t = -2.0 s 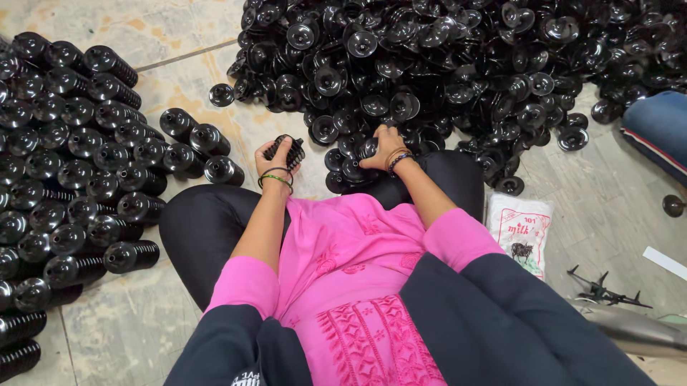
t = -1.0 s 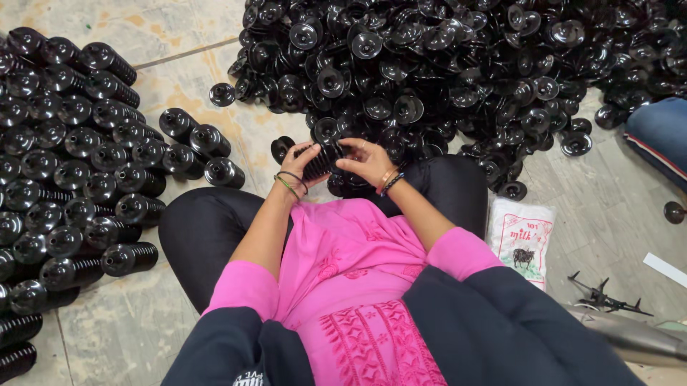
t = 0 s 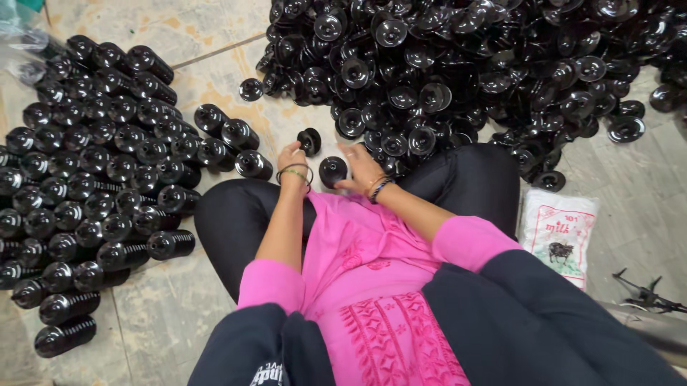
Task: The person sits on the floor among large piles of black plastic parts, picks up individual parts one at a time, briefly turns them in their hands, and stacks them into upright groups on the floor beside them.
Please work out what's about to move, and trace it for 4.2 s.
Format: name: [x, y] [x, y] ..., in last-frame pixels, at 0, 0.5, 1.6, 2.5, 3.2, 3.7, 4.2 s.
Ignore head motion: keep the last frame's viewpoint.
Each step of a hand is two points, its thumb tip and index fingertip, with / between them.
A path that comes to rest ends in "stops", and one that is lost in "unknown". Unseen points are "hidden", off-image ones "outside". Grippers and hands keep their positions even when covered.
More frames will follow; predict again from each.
stack of black plastic discs: [333, 172] [302, 149] [271, 164] stops
stack of black plastic discs: hidden hidden [331, 148] [345, 160] [316, 164] [332, 164] [341, 165]
black plastic disc: [309, 140] [309, 140] [309, 140] [309, 140] [332, 148] hidden hidden
left hand: [302, 145]/[300, 136] [296, 145]/[297, 140] [346, 151]/[329, 143] [339, 135]/[349, 140] [314, 131]/[311, 136] [322, 133]/[339, 140] [353, 150]/[343, 142]
right hand: [333, 189]/[334, 146] [300, 140]/[290, 118] [387, 133]/[391, 126] [356, 158]/[351, 150] [325, 139]/[331, 124] [339, 162]/[336, 153] [345, 156]/[346, 159]

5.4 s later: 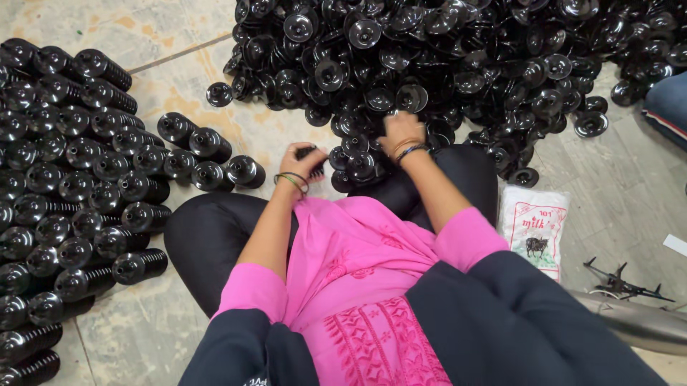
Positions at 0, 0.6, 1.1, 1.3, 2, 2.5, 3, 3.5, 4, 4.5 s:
left hand: [324, 151]/[312, 146] [319, 146]/[316, 146] [324, 149]/[314, 143] [309, 139]/[305, 138] [333, 158]/[320, 145] [317, 146]/[308, 143] [324, 152]/[311, 143] [322, 148]/[309, 142] [314, 143]/[309, 139] [287, 126]/[307, 139]
right hand: [378, 140]/[388, 127] [333, 162]/[326, 150] [352, 136]/[357, 121] [362, 128]/[367, 107] [340, 142]/[337, 146] [362, 123]/[362, 116] [343, 150]/[339, 143] [357, 125]/[355, 105] [345, 139]/[339, 134] [329, 143]/[323, 134]

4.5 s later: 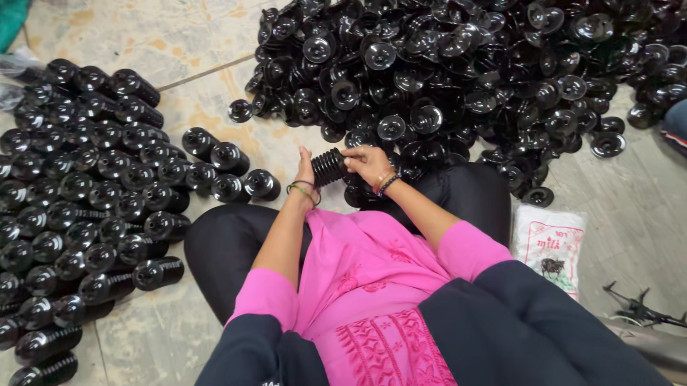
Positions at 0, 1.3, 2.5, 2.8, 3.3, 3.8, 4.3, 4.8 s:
stack of black plastic discs: [262, 184] [191, 153] [158, 151] stops
stack of black plastic discs: [328, 167] [203, 179] [171, 182] stops
stack of black plastic discs: hidden hidden hidden hidden hidden hidden [323, 175] [331, 194]
stack of black plastic discs: [230, 159] [179, 128] [172, 127] stops
stack of black plastic discs: [230, 189] [183, 179] hidden hidden hidden hidden hidden hidden
stack of black plastic discs: [201, 144] [152, 139] hidden hidden hidden hidden hidden hidden
left hand: [302, 141]/[321, 154] [249, 216]/[256, 214] [273, 125]/[246, 114] [288, 109]/[270, 102] [342, 119]/[344, 123] [345, 174]/[357, 184] [336, 159]/[327, 164] [342, 189]/[329, 185]
right hand: [343, 158]/[337, 149] [227, 206]/[215, 137] [272, 53]/[279, 30] [292, 97]/[294, 91] [366, 117]/[356, 112] [372, 197]/[372, 192] [413, 196]/[427, 176] [464, 181]/[481, 182]

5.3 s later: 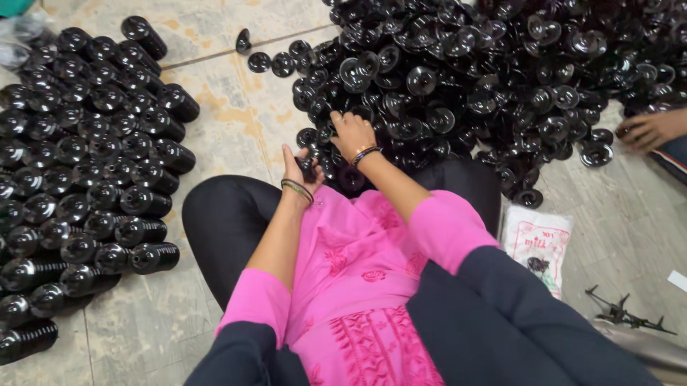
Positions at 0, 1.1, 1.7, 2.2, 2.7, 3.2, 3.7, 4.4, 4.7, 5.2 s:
stack of black plastic discs: [306, 167] [335, 185] [334, 181] [339, 181] [309, 165] [331, 168] [308, 158] [339, 164] [338, 173] [304, 160]
left hand: [283, 142]/[309, 144] [322, 159]/[333, 162] [319, 150]/[334, 161] [326, 154]/[345, 159] [305, 141]/[305, 150] [323, 144]/[334, 154] [321, 147]/[307, 147] [333, 153]/[332, 151] [346, 168]/[338, 158] [307, 146]/[292, 151]
right hand: [333, 137]/[334, 113] [345, 184]/[342, 186] [345, 184]/[340, 176] [353, 179]/[349, 181] [326, 130]/[340, 112] [342, 173]/[336, 155] [353, 143]/[355, 138] [359, 172]/[362, 154] [355, 181]/[348, 169] [317, 131]/[330, 118]

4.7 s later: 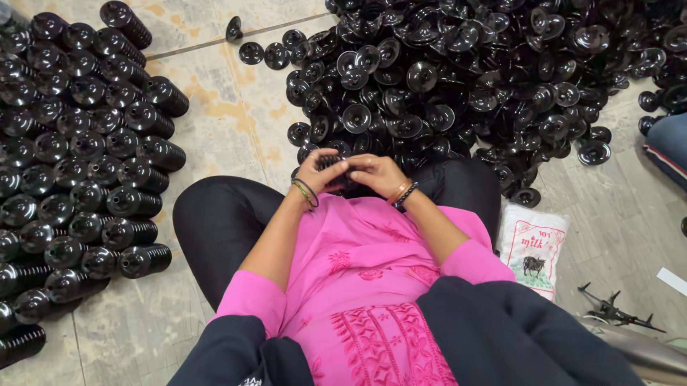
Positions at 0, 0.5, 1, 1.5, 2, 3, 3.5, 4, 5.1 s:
stack of black plastic discs: [334, 169] [298, 155] [328, 157] [334, 164] [309, 149] [337, 161] [309, 172] [205, 152] [198, 160]
left hand: [342, 164]/[334, 153] [302, 142]/[287, 146] [327, 148]/[318, 145] [342, 166]/[331, 149] [319, 144]/[305, 137] [318, 144]/[323, 142] [317, 150]/[316, 154] [214, 126]/[213, 137] [302, 135]/[315, 147]
right hand: [351, 178]/[344, 165] [313, 125]/[325, 112] [348, 157]/[350, 133] [360, 159]/[356, 159] [346, 168]/[348, 151] [356, 155]/[353, 147] [324, 172]/[319, 155] [380, 152]/[389, 148] [333, 145]/[327, 142]

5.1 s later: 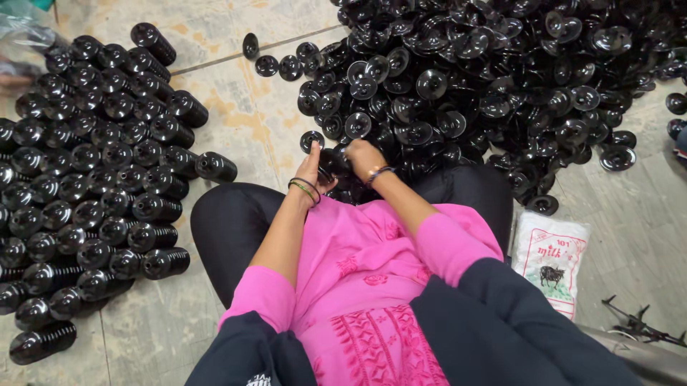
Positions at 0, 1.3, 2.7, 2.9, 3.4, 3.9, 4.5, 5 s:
stack of black plastic discs: [330, 166] [328, 171] [343, 178] [342, 179] [327, 171] [346, 168] [344, 174] [324, 164]
left hand: [315, 143]/[327, 154] [331, 149]/[329, 152] [341, 154]/[343, 158] [342, 162]/[341, 160] [333, 156]/[324, 154] [335, 154]/[336, 151] [349, 169]/[344, 158] [332, 151]/[320, 148]
right hand: [345, 152]/[339, 149] [386, 146]/[384, 131] [357, 178]/[353, 162] [353, 177]/[351, 165] [369, 141]/[377, 136] [375, 164]/[374, 152] [368, 173]/[362, 173] [362, 137]/[355, 125]

